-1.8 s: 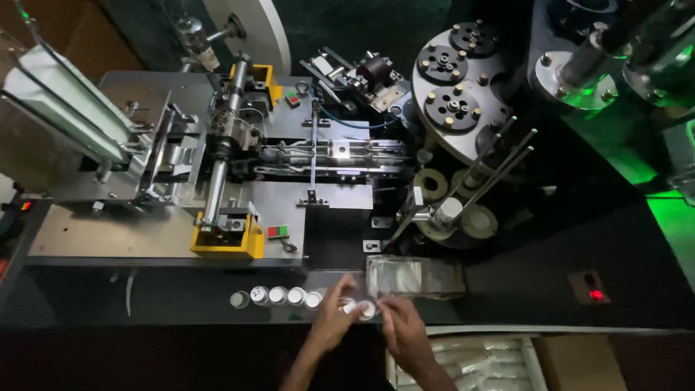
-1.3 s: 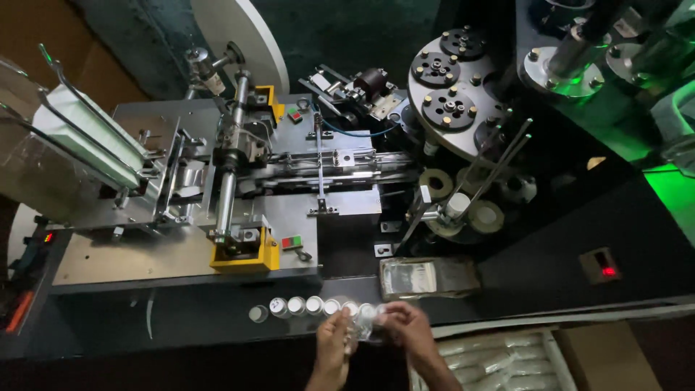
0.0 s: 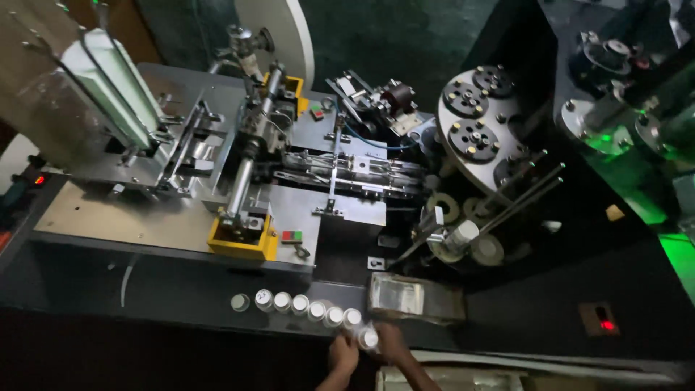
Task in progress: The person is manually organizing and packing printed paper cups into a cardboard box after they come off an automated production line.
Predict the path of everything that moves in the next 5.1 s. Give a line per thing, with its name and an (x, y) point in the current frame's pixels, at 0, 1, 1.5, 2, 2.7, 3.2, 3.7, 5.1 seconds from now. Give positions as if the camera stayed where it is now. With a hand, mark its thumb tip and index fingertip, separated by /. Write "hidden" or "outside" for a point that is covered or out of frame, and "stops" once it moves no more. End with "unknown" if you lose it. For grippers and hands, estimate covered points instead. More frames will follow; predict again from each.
short stack of white paper cups: (368, 339) (354, 346) hidden hidden hidden hidden hidden hidden
clear plastic sleeve: hidden hidden hidden (400, 293) (364, 315) (356, 323) (346, 330) hidden
left hand: (356, 331)/(350, 333) (356, 317)/(352, 316) (328, 354)/(326, 352) (332, 342)/(329, 338) (355, 337)/(341, 303) unknown

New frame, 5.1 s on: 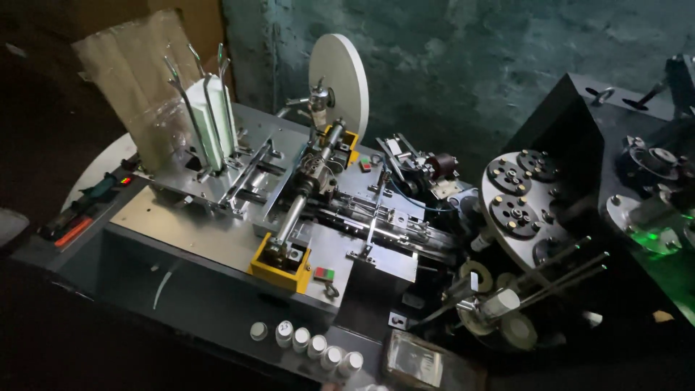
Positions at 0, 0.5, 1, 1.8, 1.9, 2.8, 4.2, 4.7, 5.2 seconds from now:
short stack of white paper cups: (351, 364) (351, 364) (351, 364) (351, 364) (351, 364) (351, 364) (365, 383) (370, 387) hidden
clear plastic sleeve: hidden (372, 388) outside hidden hidden hidden hidden hidden hidden
clear plastic sleeve: hidden hidden hidden (389, 345) (367, 363) (359, 372) (371, 383) (367, 378) hidden

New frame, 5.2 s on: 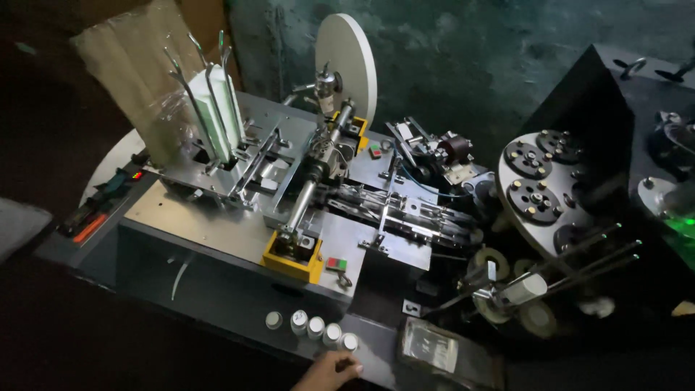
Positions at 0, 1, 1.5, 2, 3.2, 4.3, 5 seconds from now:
short stack of white paper cups: (349, 343) (349, 343) (349, 343) (349, 343) (364, 377) hidden hidden
clear plastic sleeve: hidden (371, 366) (360, 372) (355, 385) (371, 377) hidden hidden
left hand: (360, 367)/(357, 369) (362, 356)/(354, 360) (354, 342)/(347, 359) (334, 368)/(336, 375) (342, 370)/(343, 371) (357, 378)/(353, 376) (364, 365)/(352, 331)
right hand: outside/(404, 382) (384, 360)/(391, 348) (371, 368)/(360, 359) (381, 362)/(379, 368) outside/(360, 385) unknown

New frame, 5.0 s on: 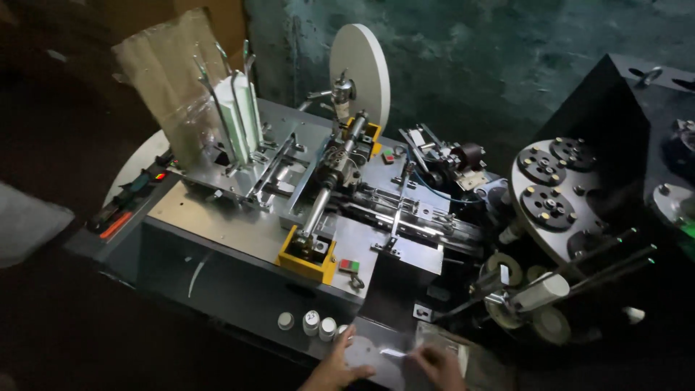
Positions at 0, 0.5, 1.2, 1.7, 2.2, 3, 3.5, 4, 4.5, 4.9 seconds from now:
short stack of white paper cups: (343, 331) (343, 331) (343, 331) (343, 331) (343, 331) (343, 331) (346, 349) (368, 371) outside hidden
clear plastic sleeve: (389, 356) (367, 369) (386, 370) (364, 355) (353, 350) (359, 379) (356, 346) (371, 371) outside hidden
left hand: (367, 366)/(356, 332) (362, 356)/(358, 365) (362, 388)/(363, 381) (352, 352)/(345, 359) (343, 333)/(338, 346) (334, 353)/(337, 359) (338, 345)/(336, 345) unknown
right hand: (417, 353)/(419, 352) (380, 361)/(388, 346) (405, 338)/(399, 329) (384, 353)/(396, 333) (358, 357)/(361, 342) (362, 358)/(357, 363) (357, 347)/(358, 344) (361, 381)/(362, 376) outside/(378, 388) outside

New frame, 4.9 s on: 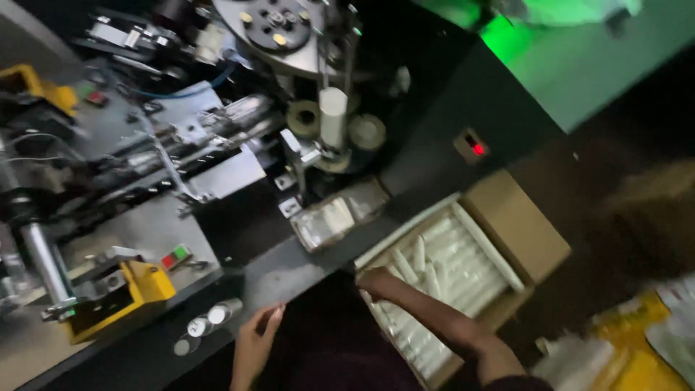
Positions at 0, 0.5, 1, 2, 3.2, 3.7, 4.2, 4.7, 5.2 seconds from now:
short stack of white paper cups: (223, 313) (223, 313) (223, 313) (223, 313) (233, 313) (268, 308) (305, 302) hidden hidden
clear plastic sleeve: hidden (321, 229) (276, 298) (282, 349) (234, 311) (265, 306) (298, 301) hidden hidden
left hand: (282, 314)/(283, 306) (278, 342)/(274, 333) (263, 296)/(263, 299) (251, 349)/(257, 359) (224, 325)/(226, 323) unknown
right hand: (361, 295)/(352, 283) (327, 227)/(330, 221) (280, 291)/(285, 282) (267, 332)/(277, 333) (227, 303)/(230, 305) unknown

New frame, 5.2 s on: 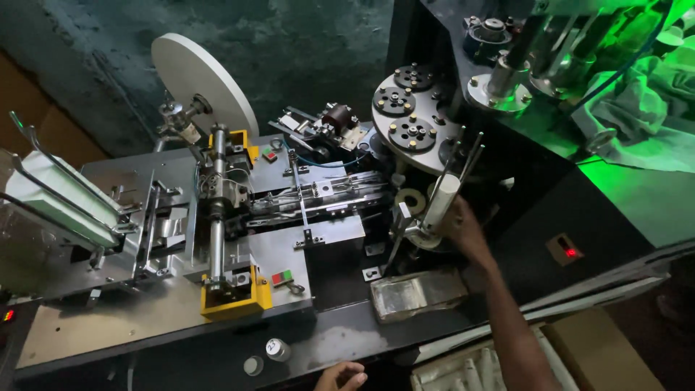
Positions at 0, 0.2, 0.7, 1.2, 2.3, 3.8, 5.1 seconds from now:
long stack of printed paper cups: (441, 203) (443, 197) (443, 146) (308, 380) (333, 383) (306, 340) (303, 347)
left hand: (363, 377)/(361, 372) (347, 373)/(346, 368) (307, 352)/(294, 321) (258, 349)/(290, 326) outside outside/(268, 389) (267, 388)/(245, 387)
right hand: (444, 222)/(456, 193) (431, 224)/(442, 198) (410, 219)/(423, 193) outside/(322, 378) (325, 376)/(320, 351) (299, 353)/(301, 333) (397, 303)/(398, 295)

